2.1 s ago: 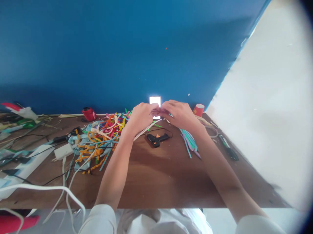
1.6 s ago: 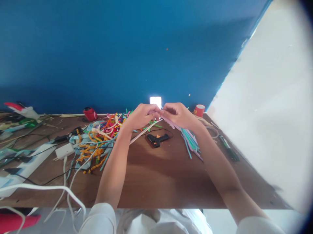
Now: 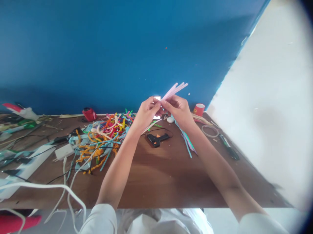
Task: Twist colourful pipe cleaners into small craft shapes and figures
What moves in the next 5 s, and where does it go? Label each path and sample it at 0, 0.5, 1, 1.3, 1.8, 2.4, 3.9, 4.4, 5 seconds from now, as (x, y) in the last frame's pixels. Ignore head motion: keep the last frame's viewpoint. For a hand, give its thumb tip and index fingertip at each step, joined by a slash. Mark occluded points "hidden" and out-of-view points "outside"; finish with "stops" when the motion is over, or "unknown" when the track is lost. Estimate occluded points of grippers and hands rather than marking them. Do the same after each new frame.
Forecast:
bundle of pale pink pipe cleaners: (169, 95) (170, 99) (170, 99) (169, 99) (175, 96) (174, 99) (163, 113) (162, 118) (160, 119)
left hand: (163, 102)/(162, 107) (161, 106)/(159, 109) (161, 103)/(160, 106) (158, 102)/(157, 105) (161, 103)/(160, 105) (159, 99)/(155, 100) (163, 102)/(161, 101) (158, 106)/(159, 106) (160, 106)/(163, 105)
right hand: (162, 101)/(163, 104) (162, 104)/(163, 108) (166, 101)/(169, 107) (165, 102)/(165, 104) (167, 97)/(166, 103) (167, 97)/(168, 104) (161, 104)/(163, 105) (163, 108)/(163, 108) (163, 107)/(164, 109)

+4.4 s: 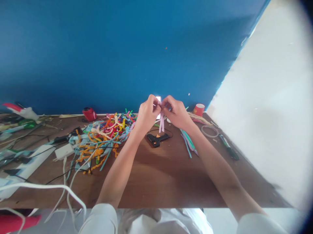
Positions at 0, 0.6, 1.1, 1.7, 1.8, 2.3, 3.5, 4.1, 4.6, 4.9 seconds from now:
bundle of pale pink pipe cleaners: (162, 118) (160, 119) (160, 119) (161, 119) (162, 117) (159, 119) (162, 106) (162, 112) (162, 109) (163, 111)
left hand: (158, 106)/(159, 106) (160, 106)/(163, 105) (159, 107)/(162, 108) (162, 106)/(163, 107) (163, 105)/(163, 105) (157, 107)/(162, 107) (162, 101)/(162, 103) (161, 102)/(160, 103) (163, 103)/(161, 101) (165, 106)/(161, 102)
right hand: (163, 108)/(163, 108) (163, 107)/(164, 109) (164, 110)/(165, 111) (164, 109)/(165, 110) (164, 108)/(166, 109) (164, 110)/(165, 111) (164, 102)/(162, 103) (165, 103)/(162, 104) stops

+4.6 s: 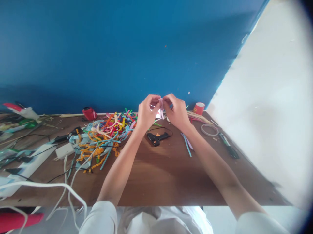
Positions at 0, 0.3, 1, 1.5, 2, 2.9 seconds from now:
bundle of pale pink pipe cleaners: (161, 108) (162, 110) (161, 109) (163, 110) (161, 111) (161, 115)
left hand: (163, 102)/(160, 100) (164, 105)/(160, 100) (163, 103)/(163, 101) (161, 103)/(163, 100) (160, 102)/(160, 104) (155, 105)/(159, 104)
right hand: (164, 102)/(162, 103) (166, 102)/(162, 105) (166, 99)/(165, 101) (165, 100)/(162, 103) (163, 101)/(161, 104) (161, 104)/(162, 94)

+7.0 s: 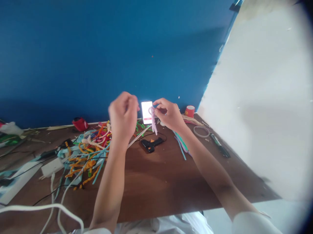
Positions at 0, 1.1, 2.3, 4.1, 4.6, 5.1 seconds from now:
bundle of pale pink pipe cleaners: (153, 120) (141, 130) (137, 115) (141, 120) stops
black hot glue gun: (151, 144) (150, 145) (171, 97) hidden (155, 113) (156, 112)
left hand: (138, 100)/(140, 104) (142, 136)/(139, 134) (137, 116)/(137, 121) (141, 123)/(141, 129) stops
right hand: (155, 110)/(153, 107) (161, 146)/(154, 139) (168, 105)/(169, 103) unknown

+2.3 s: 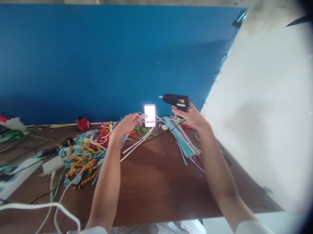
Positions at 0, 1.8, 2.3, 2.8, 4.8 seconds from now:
bundle of pale pink pipe cleaners: (141, 118) (146, 123) (146, 122) (146, 122) (140, 114)
black hot glue gun: (178, 102) hidden (160, 116) (161, 115) hidden
left hand: (142, 119)/(141, 124) (145, 125)/(145, 131) (145, 126)/(144, 132) (144, 125)/(143, 131) (140, 118)/(140, 123)

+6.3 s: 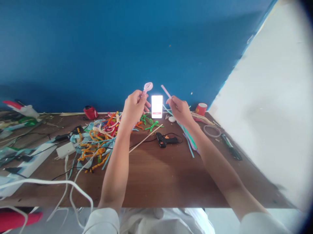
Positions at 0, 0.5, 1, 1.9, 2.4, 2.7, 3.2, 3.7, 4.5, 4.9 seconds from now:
bundle of pale pink pipe cleaners: (146, 90) (153, 93) (161, 95) (164, 98) (164, 99) (162, 98) (163, 99) (164, 101) (171, 115) (165, 111)
single pale pink pipe cleaner: (169, 95) (169, 98) (169, 103) (171, 103) (172, 103) (170, 102) (170, 104) (176, 103) (176, 110) (173, 106)
left hand: (147, 93)/(148, 99) (152, 96)/(154, 102) (161, 100)/(161, 106) (164, 95)/(161, 108) (161, 100)/(161, 110) (158, 100)/(161, 110) (162, 98)/(159, 113) (163, 98)/(165, 113) (174, 114)/(171, 124) (165, 110)/(164, 120)
right hand: (170, 101)/(166, 104) (172, 101)/(166, 103) (166, 104)/(166, 108) (166, 104)/(168, 110) (168, 105)/(166, 108) (166, 105)/(166, 109) (168, 105)/(166, 109) (168, 105)/(168, 111) (172, 107)/(172, 110) (170, 107)/(168, 112)

